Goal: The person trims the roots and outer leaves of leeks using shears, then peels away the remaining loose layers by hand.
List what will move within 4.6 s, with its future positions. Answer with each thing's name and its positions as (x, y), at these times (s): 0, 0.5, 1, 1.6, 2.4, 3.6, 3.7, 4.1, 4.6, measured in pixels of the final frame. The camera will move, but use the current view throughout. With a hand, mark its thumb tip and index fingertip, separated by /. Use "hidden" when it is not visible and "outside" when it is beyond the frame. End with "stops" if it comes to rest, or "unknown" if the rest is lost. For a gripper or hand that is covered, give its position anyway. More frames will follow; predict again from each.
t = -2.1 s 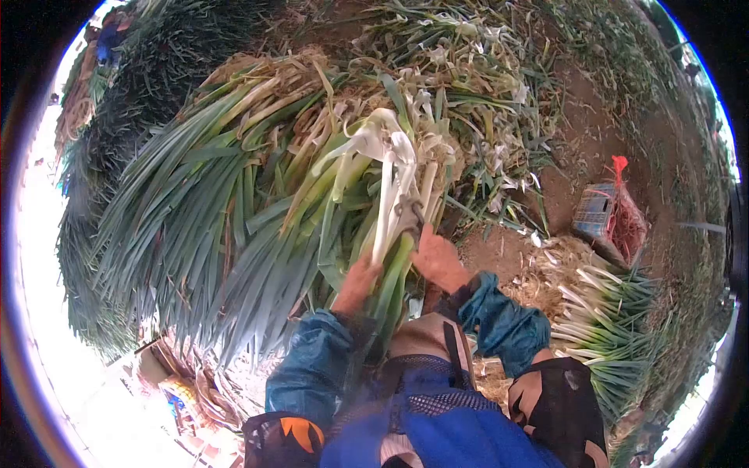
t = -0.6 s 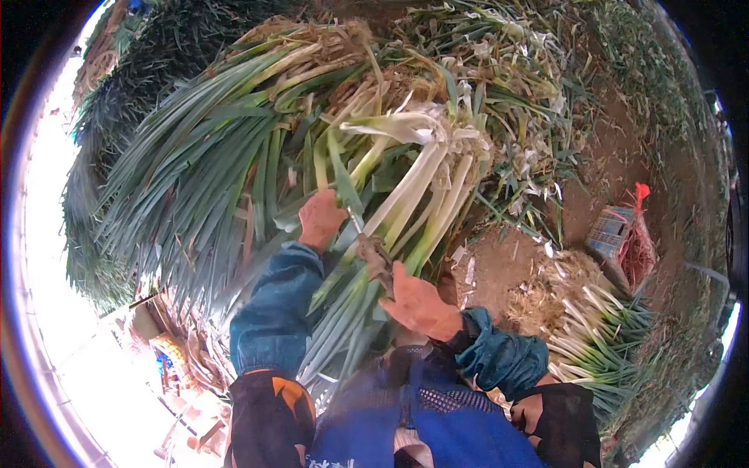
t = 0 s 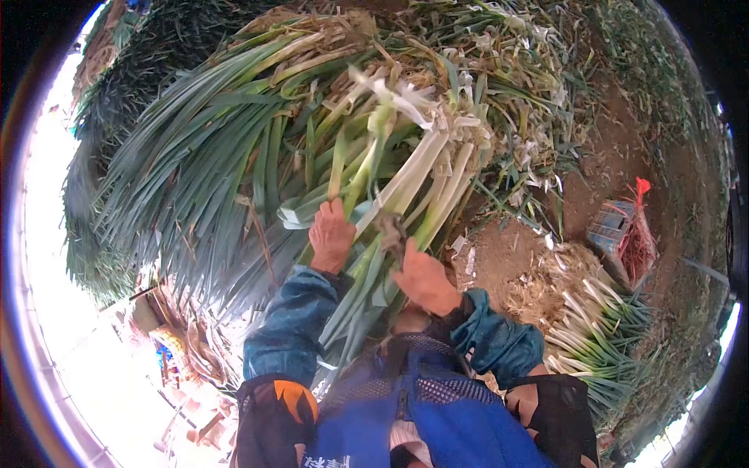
cloth-wrapped trimming tool with metal tip: (391, 232) (392, 225) (388, 236) (379, 222) (397, 210) (390, 243) (378, 259) (371, 271) (388, 231)
leek with white stalk: (355, 188) (362, 192) (347, 221) (340, 233) (353, 191) (408, 194) stops
thick leek with white stalk: hidden hidden hidden hidden hidden (359, 180) (355, 183) (352, 187) (359, 222)
left hand: (349, 224)/(339, 202) (344, 233)/(341, 222) (329, 273)/(326, 255) (330, 285)/(328, 261) (344, 261)/(333, 229) (344, 215)/(333, 203) (341, 216)/(331, 209) (327, 221)/(325, 218) (347, 279)/(334, 270)
right hand: (393, 275)/(410, 254) (395, 269)/(409, 248) (393, 277)/(410, 251) (384, 259)/(402, 237) (399, 253)/(417, 237) (394, 285)/(410, 261) (385, 301)/(401, 275) (382, 312)/(396, 290) (395, 273)/(410, 253)

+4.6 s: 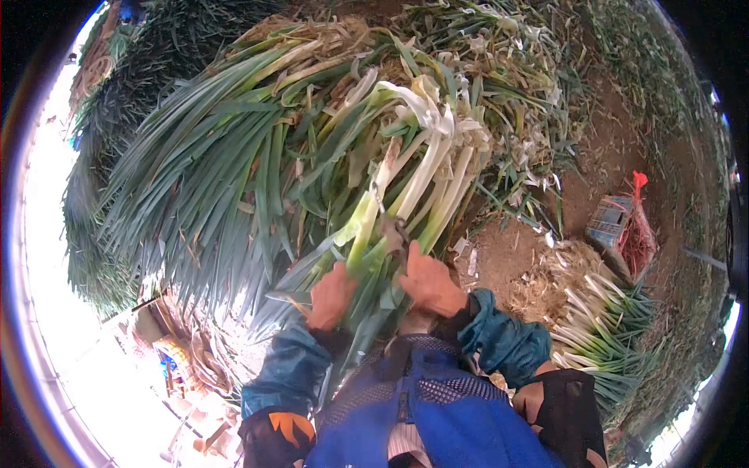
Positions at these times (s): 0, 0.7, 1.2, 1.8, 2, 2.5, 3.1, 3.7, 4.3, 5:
cloth-wrapped trimming tool with metal tip: (393, 234) (406, 200) (411, 204) (441, 178) (433, 182) (469, 178) (421, 210) (347, 228) (375, 224) (360, 266)
thick leek with white stalk: (365, 226) (364, 229) (366, 215) (402, 221) (399, 223) (399, 211) (388, 202) stops
slender leek: hidden hidden hidden hidden hidden hidden hidden (309, 154) (314, 187) (322, 200)
slender leek: hidden hidden hidden hidden hidden hidden hidden (272, 165) (295, 195) (284, 225)
left hand: (354, 283)/(341, 274) (360, 287)/(346, 279) (360, 278)/(346, 269) (388, 285)/(374, 272) (389, 290)/(375, 278) (421, 273)/(412, 267) (261, 221)/(233, 204) (313, 283)/(312, 280) (316, 229)/(309, 228) (335, 232)/(332, 224)
right hand: (402, 275)/(416, 255) (410, 239)/(423, 222) (412, 239)/(429, 219) (438, 216)/(456, 200) (434, 216)/(453, 201) (461, 215)/(479, 198) (421, 250)/(440, 230) (362, 273)/(378, 238) (384, 267)/(395, 233) (378, 303)/(387, 271)

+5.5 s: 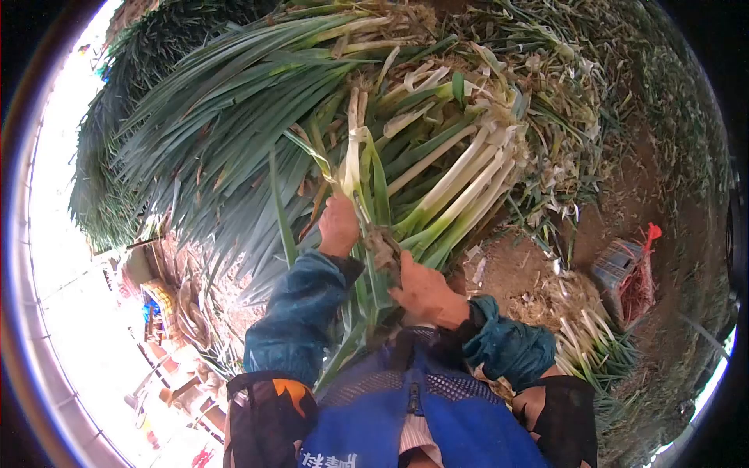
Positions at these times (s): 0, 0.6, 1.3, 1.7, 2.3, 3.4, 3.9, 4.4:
cloth-wrapped trimming tool with metal tip: (382, 247) (372, 218) (373, 216) (369, 184) (365, 198) (399, 207) (468, 220) (472, 197)
slender leek: (353, 175) (347, 204) (346, 222) (342, 226) (346, 234) (337, 200) (476, 185) (439, 212)
left hand: (349, 209)/(343, 203) (349, 255)/(342, 241) (362, 264)/(357, 253) (361, 267)/(352, 251) (360, 271)/(352, 254) (356, 248)/(346, 231) (422, 230)/(425, 215) (374, 248)/(375, 239)
right hand: (394, 289)/(409, 258) (384, 253)/(395, 235) (385, 258)/(399, 227) (378, 221)/(395, 192) (375, 238)/(394, 206) (398, 249)/(418, 230) (466, 257)/(488, 239) (463, 231)/(480, 217)

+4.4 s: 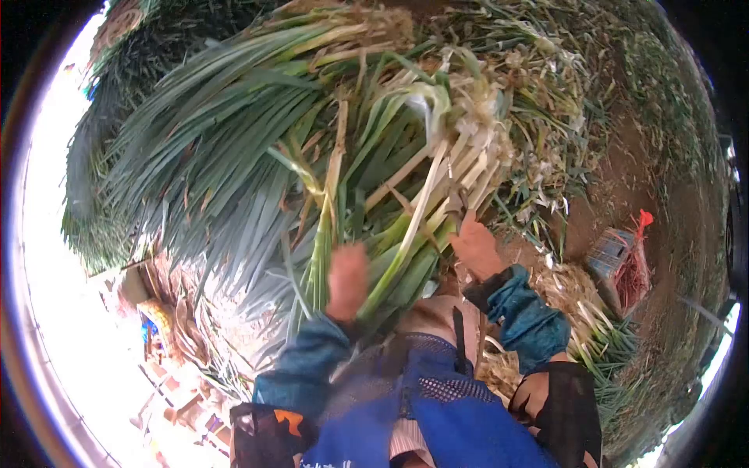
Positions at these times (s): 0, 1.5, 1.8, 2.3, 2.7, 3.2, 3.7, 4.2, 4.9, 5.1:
cloth-wrapped trimming tool with metal tip: (456, 201) (399, 242) (385, 251) (369, 226) (380, 204) (451, 205) (454, 185) (473, 195) (499, 199) (500, 204)
slender leek: (330, 187) (366, 179) (347, 200) (338, 231) (344, 233) (423, 211) (427, 210) (423, 203) stops
left hand: (362, 259)/(362, 250) (352, 225)/(333, 196) (348, 245)/(335, 222) (342, 279)/(339, 268) (349, 283)/(339, 254) (408, 264)/(403, 237) (408, 263)/(404, 236) (411, 260)/(391, 226) (404, 257)/(388, 225) (401, 258)/(384, 230)
right hand: (449, 236)/(466, 220) (401, 285)/(415, 264) (393, 292)/(410, 271) (379, 265)/(393, 242) (383, 244)/(400, 221) (447, 244)/(465, 232) (455, 214)/(467, 203) (466, 227)/(485, 209) (497, 226)/(508, 215) (493, 230)/(502, 220)

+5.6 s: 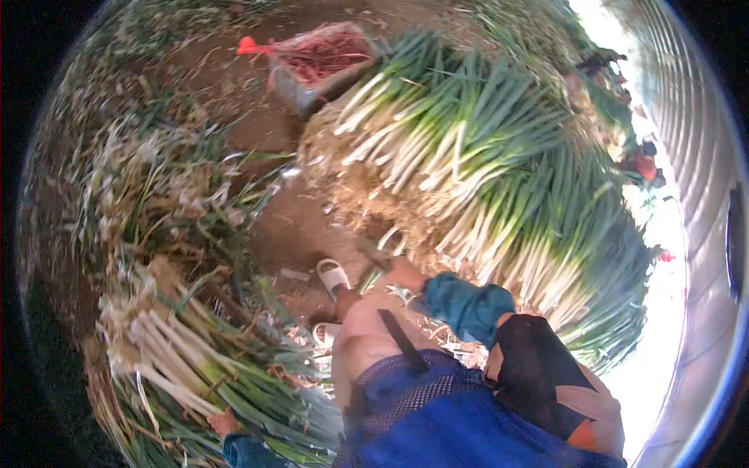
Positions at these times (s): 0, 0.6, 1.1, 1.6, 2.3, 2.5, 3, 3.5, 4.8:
slender leek: (184, 395) (189, 398) (186, 397) (173, 393) (170, 372) stops
handful of long outer leek leaves: hidden hidden hidden (117, 376) (114, 374) (126, 375) (88, 325) (64, 344) hidden
handful of green leek leaves: hidden hidden hidden hidden hidden hidden hidden (142, 413) (116, 311)
left hand: (229, 411)/(217, 418) (232, 414)/(217, 424) (219, 405)/(200, 415) (202, 412)/(183, 415) (187, 384)/(178, 396) (193, 380)/(185, 391) stops
right hand: (380, 277)/(382, 264) (458, 222)/(456, 218) (216, 383)/(201, 367) (170, 376)/(172, 373) (136, 377)/(115, 362) (153, 369)/(130, 371) (69, 294)/(66, 288) (135, 419)/(120, 416) (92, 274)/(90, 271)

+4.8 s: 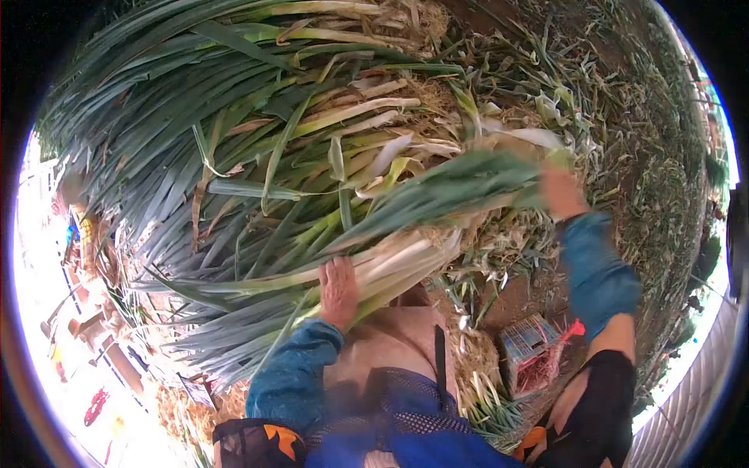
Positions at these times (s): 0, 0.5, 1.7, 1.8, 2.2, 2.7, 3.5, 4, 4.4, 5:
slender leek: (374, 260) (376, 261) (382, 271) (382, 271) (378, 271) (379, 280) (377, 286) (375, 279) (377, 276) (380, 274)
handful of green leek leaves: (480, 181) (580, 123) hidden hidden hidden hidden hidden hidden hidden hidden
handful of leek leaf scraps: hidden hidden (421, 176) (412, 193) (512, 194) hidden hidden hidden hidden hidden
handful of green and white leek peelings: hidden hidden hidden hidden hidden (390, 246) (637, 124) hidden hidden hidden
white leek skin: hidden hidden hidden hidden (461, 226) (461, 226) (461, 226) (454, 245) (541, 200) hidden
left hand: (350, 281)/(345, 258) (351, 281)/(345, 261) (357, 295)/(355, 279) (357, 295)/(355, 277) (354, 291)/(352, 270) (358, 304)/(356, 282) (356, 309)/(355, 286) (361, 313)/(353, 275) (359, 306)/(355, 274) (365, 304)/(357, 273)
right hand: (540, 184)/(544, 175) (377, 170)/(399, 120) (411, 213)/(440, 172) (410, 230)/(420, 203) (547, 184)/(548, 172) (401, 257)/(401, 215) (617, 137)/(630, 131) (439, 258)/(448, 241) (557, 204)/(567, 191) (547, 196)/(554, 189)

